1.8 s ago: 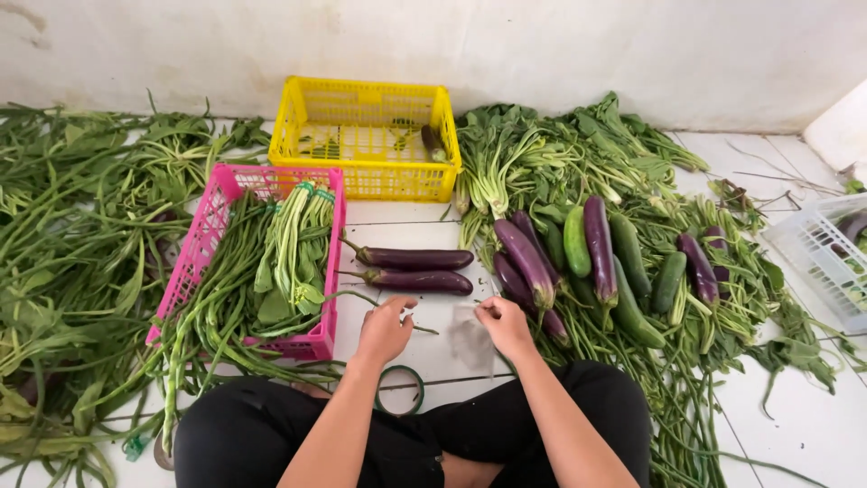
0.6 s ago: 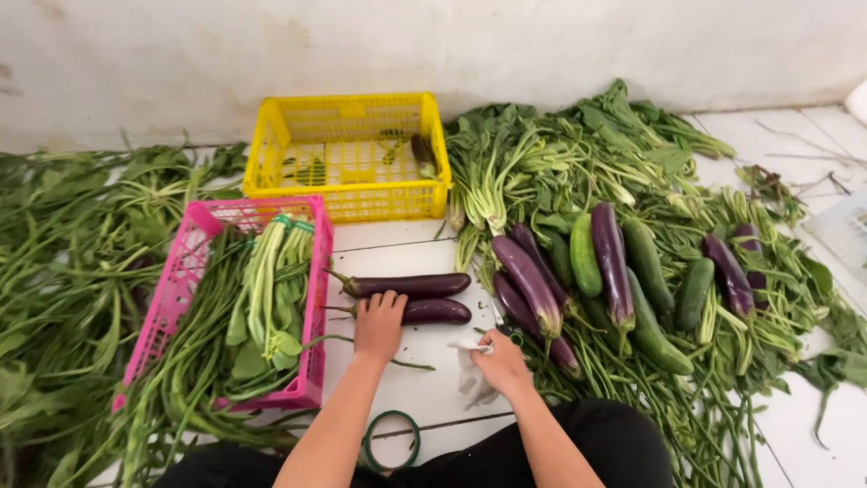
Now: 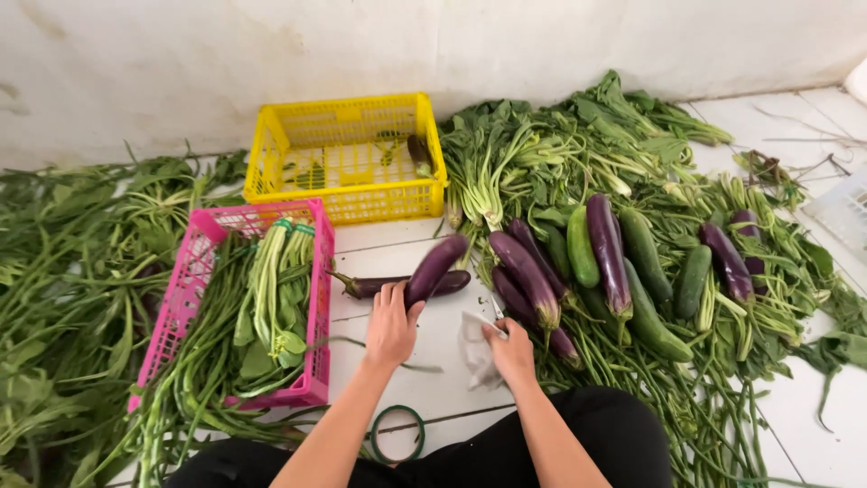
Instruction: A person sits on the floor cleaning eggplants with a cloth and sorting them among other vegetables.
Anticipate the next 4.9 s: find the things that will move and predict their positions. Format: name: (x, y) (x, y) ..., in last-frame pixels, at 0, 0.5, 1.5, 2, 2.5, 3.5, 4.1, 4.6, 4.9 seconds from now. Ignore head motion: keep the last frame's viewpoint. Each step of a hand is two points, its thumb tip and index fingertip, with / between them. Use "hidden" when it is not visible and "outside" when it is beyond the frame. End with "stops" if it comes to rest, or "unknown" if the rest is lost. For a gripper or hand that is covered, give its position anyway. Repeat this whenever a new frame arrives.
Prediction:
long purple eggplant: (425, 275) (400, 338) (422, 348) (401, 328) (433, 359) (447, 347) (408, 302) (430, 344) (428, 347)
white wiping cloth: (478, 351) (481, 350) (471, 317) (410, 361) (449, 297) (455, 289) (405, 335) (433, 299) (434, 297)
left hand: (423, 299)/(407, 286) (381, 347)/(414, 342) (415, 352)/(435, 358) (385, 346)/(419, 346) (415, 355)/(444, 373) (428, 349)/(453, 366) (392, 337)/(418, 333) (416, 342)/(439, 354) (413, 341)/(437, 348)
right hand: (484, 328)/(490, 331) (492, 326)/(489, 334) (484, 326)/(487, 323) (423, 399)/(399, 371) (455, 319)/(451, 298) (458, 304)/(457, 282) (410, 378)/(404, 344) (441, 319)/(439, 298) (437, 324)/(435, 301)

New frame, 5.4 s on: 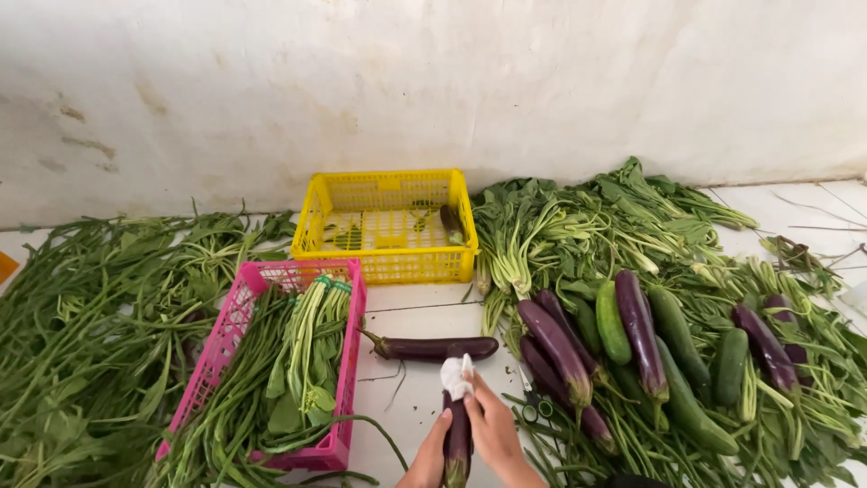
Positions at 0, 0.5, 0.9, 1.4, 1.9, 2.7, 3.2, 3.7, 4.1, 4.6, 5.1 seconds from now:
long purple eggplant: (457, 419) (457, 425) (458, 430) (475, 414) (480, 428) (477, 420) (461, 428) (469, 411) (473, 410) (479, 410) (442, 416)
white wiping cloth: (457, 375) (456, 366) (456, 376) (451, 391) (496, 359) (495, 350) (465, 379) (490, 358) (454, 369) (495, 359) (446, 361)
left hand: (442, 416)/(464, 425) (440, 417)/(466, 427) (447, 415)/(467, 419) (447, 419)/(477, 450) (454, 429)/(478, 444) (454, 426)/(474, 438) (469, 437)/(465, 432) (468, 446)/(450, 398) (453, 434)/(432, 394) (475, 451)/(456, 404) (449, 425)/(430, 388)
right hand: (466, 399)/(462, 375) (462, 393)/(453, 369) (469, 398)/(466, 374) (511, 370)/(477, 384) (528, 347)/(505, 349) (502, 359)/(495, 344) (485, 426)/(454, 390) (476, 385)/(475, 352) (453, 429)/(438, 390) (482, 372)/(480, 359) (444, 412)/(428, 380)

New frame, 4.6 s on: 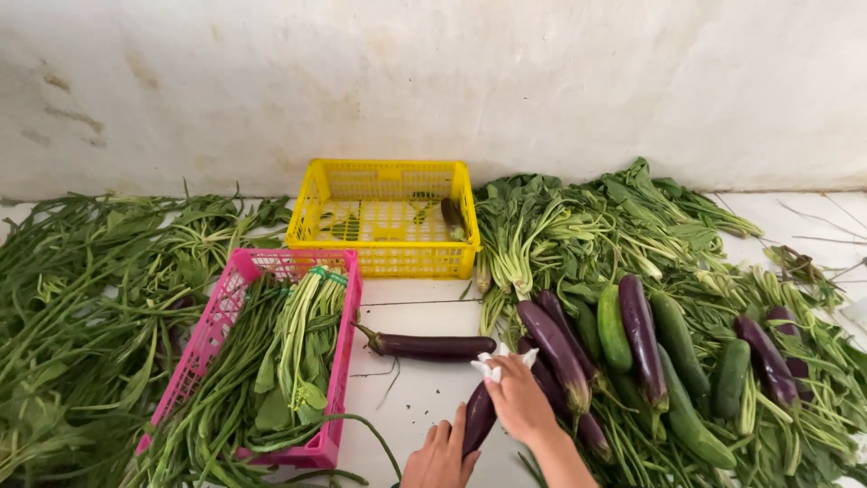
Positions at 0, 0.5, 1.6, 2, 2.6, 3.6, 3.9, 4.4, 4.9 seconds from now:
long purple eggplant: (481, 412) (443, 416) (490, 424) (464, 394) (491, 410) (481, 421) (449, 407) (500, 427) (454, 398)
white wiping cloth: (501, 362) (452, 362) (505, 374) (449, 375) (477, 362) (493, 357) (449, 391) (507, 362) (453, 377)
left hand: (475, 454)/(458, 405) (450, 427)/(432, 387) (471, 453)/(472, 418) (449, 415)/(454, 389) (478, 425)/(488, 407) (472, 429)/(471, 402) (441, 423)/(444, 404) (489, 437)/(484, 408) (457, 410)/(445, 382)
right hand: (487, 375)/(485, 361) (448, 415)/(432, 381) (525, 360)/(521, 382) (502, 370)/(476, 371) (528, 360)/(513, 357) (488, 376)/(482, 356) (453, 439)/(443, 398) (521, 367)/(503, 359) (461, 429)/(449, 387)

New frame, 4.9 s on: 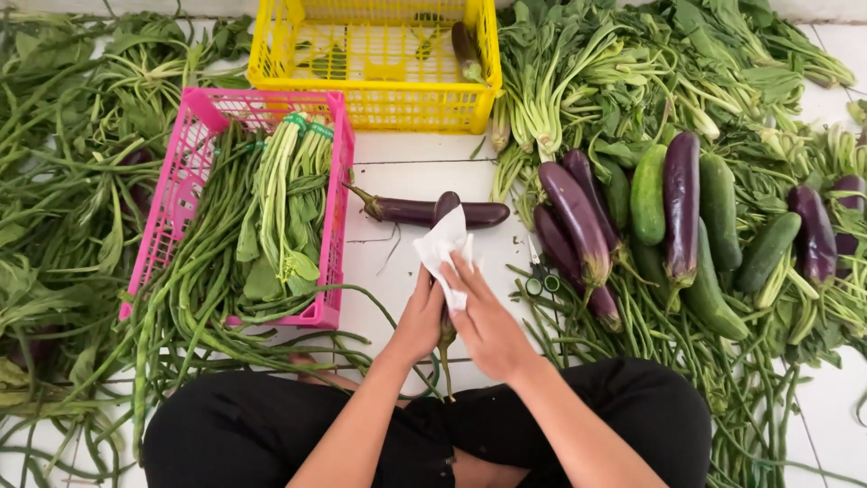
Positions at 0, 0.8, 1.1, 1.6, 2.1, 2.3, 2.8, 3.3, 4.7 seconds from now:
long purple eggplant: (446, 268) (503, 302) (497, 303) (489, 299) (415, 255) (431, 277) (415, 259) (449, 286) (432, 263)
white wiping cloth: (444, 249) (507, 246) (499, 270) (520, 221) (418, 283) (447, 238) (425, 253) (472, 223) (455, 248)
left hand: (448, 283)/(435, 251) (474, 318)/(491, 280) (461, 311)/(490, 286) (459, 307)/(486, 265) (402, 280)/(423, 275) (413, 279)/(429, 250) (392, 268)/(423, 260) (426, 290)/(446, 263) (414, 273)/(424, 250)
right hand: (453, 304)/(439, 259) (573, 214)/(524, 231) (563, 223)/(525, 245) (532, 241)/(508, 230) (429, 350)/(403, 300) (447, 282)/(431, 242) (430, 318)/(418, 262) (472, 254)/(466, 218) (458, 278)/(458, 240)

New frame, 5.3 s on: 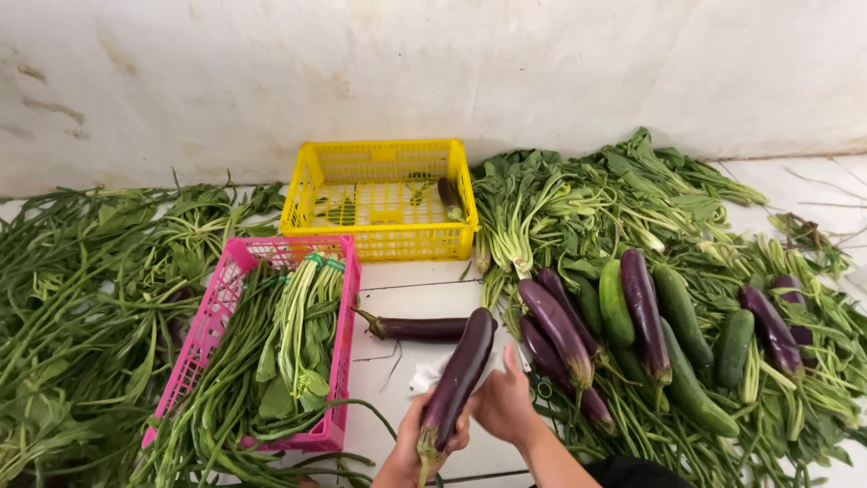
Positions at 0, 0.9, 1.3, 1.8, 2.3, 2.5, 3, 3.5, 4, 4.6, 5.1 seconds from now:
long purple eggplant: (458, 378) (475, 400) (450, 395) (463, 401) (455, 374) (446, 379) (456, 377) (480, 391) (473, 397) (492, 384) (457, 374)
white wiping cloth: (427, 377) (498, 340) (478, 338) (483, 334) (450, 388) (447, 365) (460, 349) (516, 333) (495, 335) (512, 333) (478, 368)
left hand: (431, 389)/(466, 392) (441, 403)/(474, 416) (428, 397)/(460, 400) (444, 403)/(459, 381) (423, 400)/(449, 392) (440, 397)/(449, 369) (465, 406)/(449, 368) (478, 424)/(459, 382) (477, 423)/(457, 381) (481, 419)/(468, 380) (450, 397)/(456, 380)
right hand: (515, 341)/(449, 370) (548, 317)/(507, 334) (469, 365)/(447, 340) (467, 358)/(452, 340) (435, 458)/(429, 400) (441, 416)/(437, 368) (446, 405)/(447, 352) (485, 353)/(498, 325) (461, 368)/(463, 359) (567, 327)/(532, 328) (490, 354)/(446, 363)

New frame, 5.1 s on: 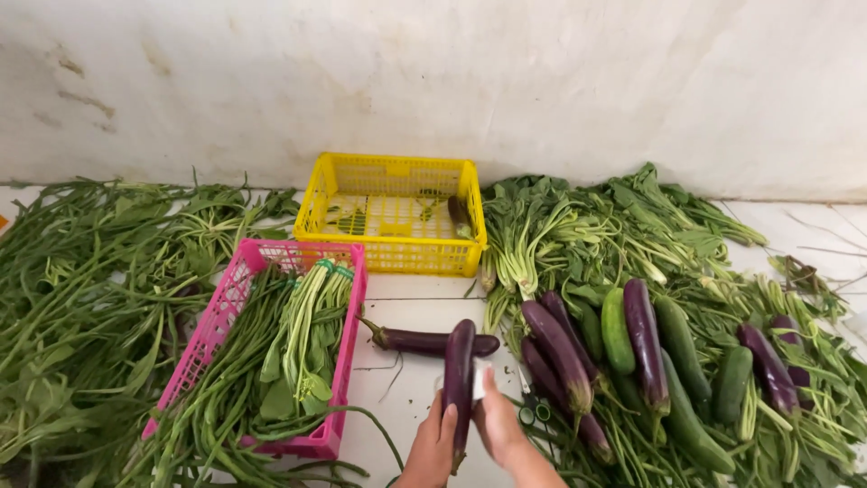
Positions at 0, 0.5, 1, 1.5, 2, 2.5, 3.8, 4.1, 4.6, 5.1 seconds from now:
long purple eggplant: (458, 386) (448, 381) (473, 414) (446, 385) (462, 424) (463, 428) (460, 380) (433, 379) (457, 409) (455, 411)
white wiping cloth: (480, 382) (470, 385) (499, 351) (449, 407) (488, 360) (484, 364) (438, 379) (454, 402) (464, 365) (450, 383)
left hand: (450, 409)/(456, 393) (435, 397)/(457, 396) (454, 414)/(476, 431) (430, 404)/(453, 406) (450, 410)/(469, 429) (462, 419)/(471, 408) (455, 411)/(437, 382) (425, 398)/(434, 387) (446, 408)/(464, 407) (441, 403)/(468, 415)
right hand: (492, 369)/(447, 375) (465, 414)/(450, 383) (482, 361)/(491, 334) (426, 470)/(434, 412) (464, 378)/(474, 351) (454, 389)/(466, 351) (493, 363)/(442, 375) (440, 424)/(449, 398) (462, 372)/(476, 343) (449, 396)/(445, 361)

